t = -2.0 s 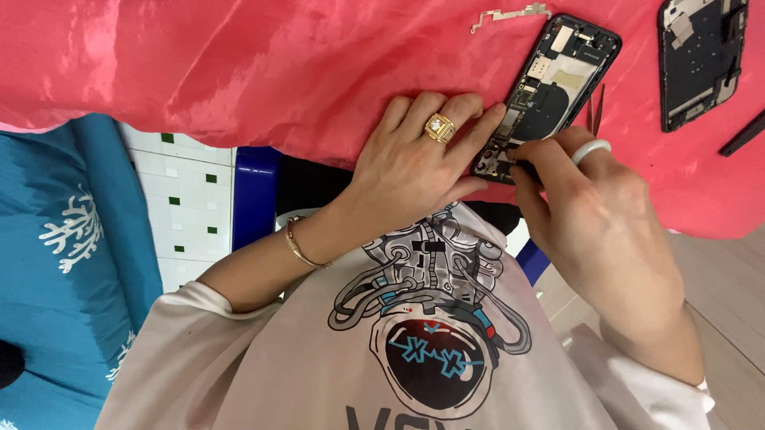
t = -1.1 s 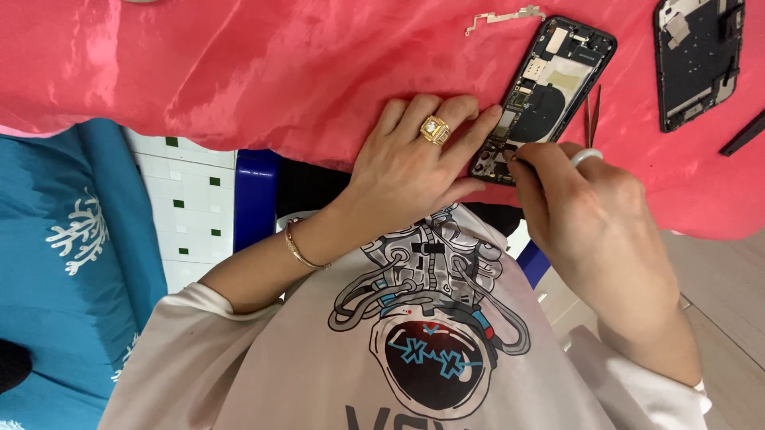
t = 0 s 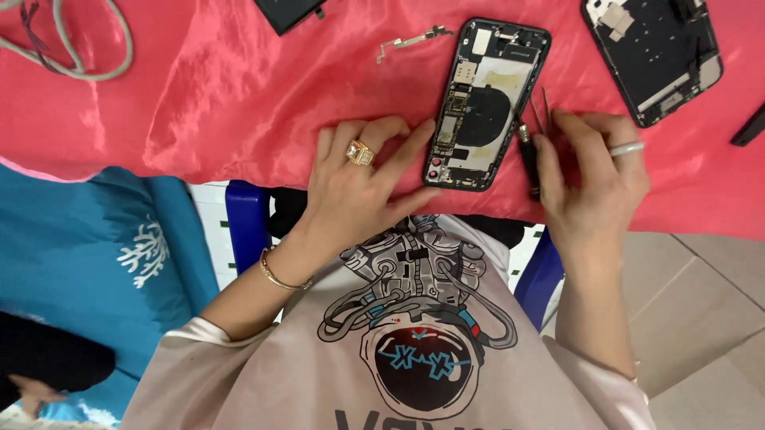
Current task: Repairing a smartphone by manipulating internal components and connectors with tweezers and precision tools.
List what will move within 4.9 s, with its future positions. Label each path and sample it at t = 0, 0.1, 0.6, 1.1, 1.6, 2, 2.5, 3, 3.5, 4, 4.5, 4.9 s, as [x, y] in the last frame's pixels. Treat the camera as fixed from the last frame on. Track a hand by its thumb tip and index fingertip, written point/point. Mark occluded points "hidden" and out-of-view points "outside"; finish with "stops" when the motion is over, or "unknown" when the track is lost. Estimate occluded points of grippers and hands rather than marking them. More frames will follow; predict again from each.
metal tweezers: [545, 119] [546, 119] [470, 163] [451, 160] [478, 167] [575, 185] [603, 214] [592, 163] [600, 120] [592, 110] [600, 102] [603, 97]
left hand: [445, 187]/[427, 123] [445, 186]/[428, 122] [445, 181]/[428, 118] [440, 182]/[422, 118] [438, 180]/[423, 119] [457, 197]/[449, 152] [535, 241]/[545, 224] [449, 151]/[462, 162] [382, 105]/[382, 112] [391, 106]/[386, 115] [415, 96]/[407, 97] [463, 34]/[469, 24]
right hand: [544, 128]/[560, 113] [548, 121]/[560, 114] [469, 167]/[474, 147] [451, 161]/[454, 147] [470, 168]/[477, 158] [564, 194]/[545, 173] [580, 221]/[558, 199] [564, 160]/[553, 147] [593, 113]/[600, 111] [589, 107]/[603, 95] [595, 98]/[609, 89] [598, 101]/[615, 87]

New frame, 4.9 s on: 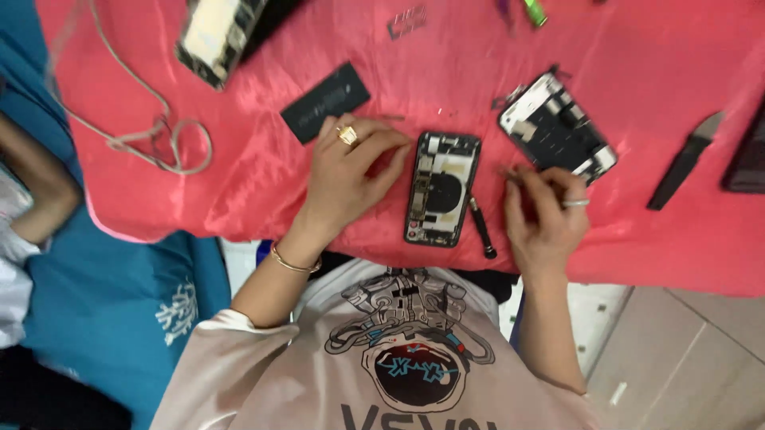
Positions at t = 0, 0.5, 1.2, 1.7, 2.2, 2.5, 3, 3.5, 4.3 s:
metal tweezers: [516, 177] [517, 175] [504, 166] [504, 164] [505, 167] [501, 168] [500, 175] [506, 180] [452, 119]
left hand: [405, 145]/[406, 141] [419, 132]/[414, 132] [428, 109]/[428, 107] [431, 89]/[426, 94] [435, 88]/[429, 93] [434, 86]/[432, 84] [431, 96]/[431, 93] [426, 91]/[426, 85] [415, 89]/[407, 89]
right hand: [517, 180]/[523, 171] [511, 179]/[519, 169] [505, 172]/[511, 160] [510, 161]/[512, 153] [507, 166]/[515, 156] [506, 168]/[511, 159] [503, 175]/[509, 167] [508, 179]/[512, 171] [454, 123]/[462, 116]

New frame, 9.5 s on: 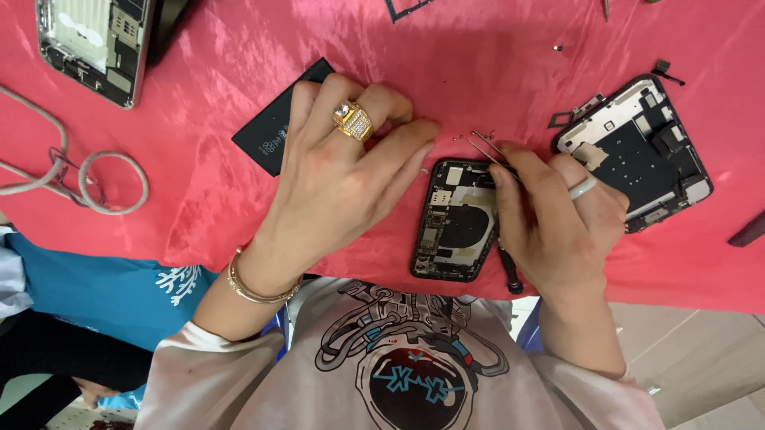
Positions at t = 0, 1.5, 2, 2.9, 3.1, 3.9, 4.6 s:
metal tweezers: [494, 154] [522, 358] [519, 348] [553, 245] [549, 232] [546, 215] [550, 212]
left hand: [434, 128]/[428, 128] [474, 326]/[485, 336] [458, 339]/[477, 354] [468, 163]/[460, 158] [480, 143]/[477, 139] [473, 117]/[479, 107] [445, 94]/[450, 88]
right hand: [501, 159]/[511, 149] [529, 362]/[546, 353] [528, 367]/[546, 342] [559, 244]/[570, 242] [555, 235]/[566, 231] [550, 217]/[559, 209] [557, 219]/[568, 207]

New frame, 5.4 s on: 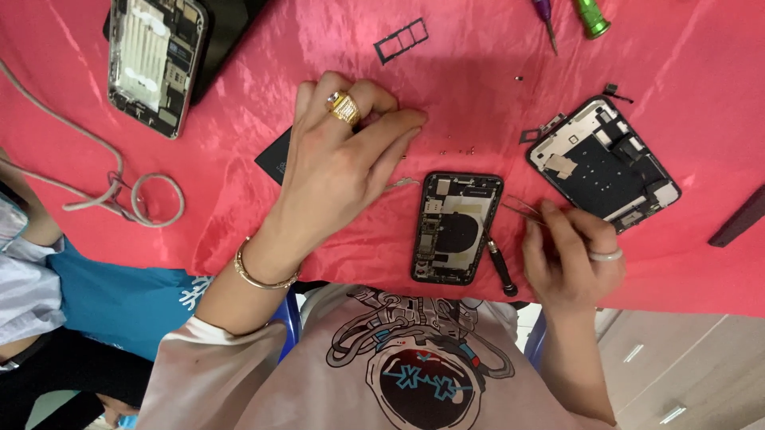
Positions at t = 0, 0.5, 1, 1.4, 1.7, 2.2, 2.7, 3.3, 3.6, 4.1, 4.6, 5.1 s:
metal tweezers: [527, 211] [533, 213] [537, 214] [533, 211] [532, 209] [549, 219] [536, 214] stops
left hand: [418, 121]/[422, 115] [420, 127]/[420, 121] [431, 145]/[423, 143] [440, 140]/[433, 139] [440, 140]/[433, 139] [431, 136]/[427, 139] [431, 146]/[425, 141] [435, 156]/[425, 146] [435, 152]/[428, 142] [435, 141]/[428, 135] stops
right hand: [539, 211]/[548, 205] [543, 212]/[553, 207] [539, 214]/[550, 208] [538, 212]/[548, 206] [537, 213]/[548, 206] [551, 225]/[565, 217] [540, 216]/[549, 209] stops

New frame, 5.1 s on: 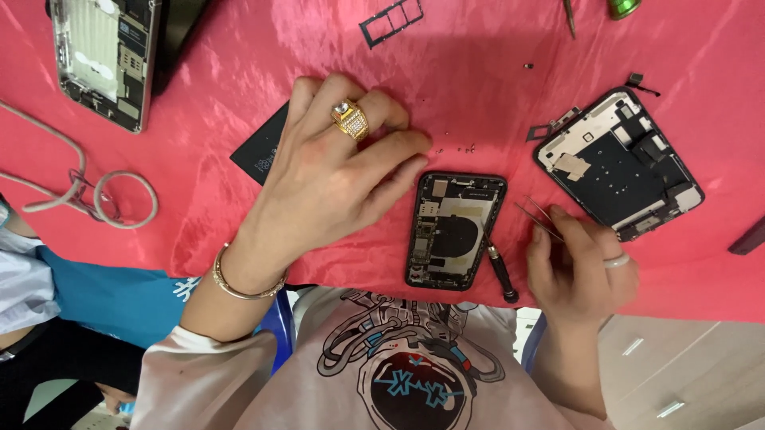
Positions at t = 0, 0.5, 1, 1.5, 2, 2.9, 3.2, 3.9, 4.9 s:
metal tweezers: [540, 221] [540, 221] [540, 220] [537, 220] [540, 220] [545, 232] [509, 209] [495, 180] [495, 177]
left hand: [433, 148]/[425, 141] [444, 138]/[444, 135] [436, 139]/[449, 134] [433, 142]/[450, 141] [427, 146]/[448, 146] [434, 150]/[438, 144] [434, 149]/[438, 143] [414, 131]/[418, 130] [414, 128]/[418, 129]
right hand: [546, 223]/[558, 215] [545, 222]/[556, 214] [544, 223]/[556, 215] [543, 223]/[554, 213] [542, 224]/[556, 218] [547, 229]/[556, 226] [521, 211]/[528, 210] [502, 180]/[509, 173] [498, 174]/[506, 172]

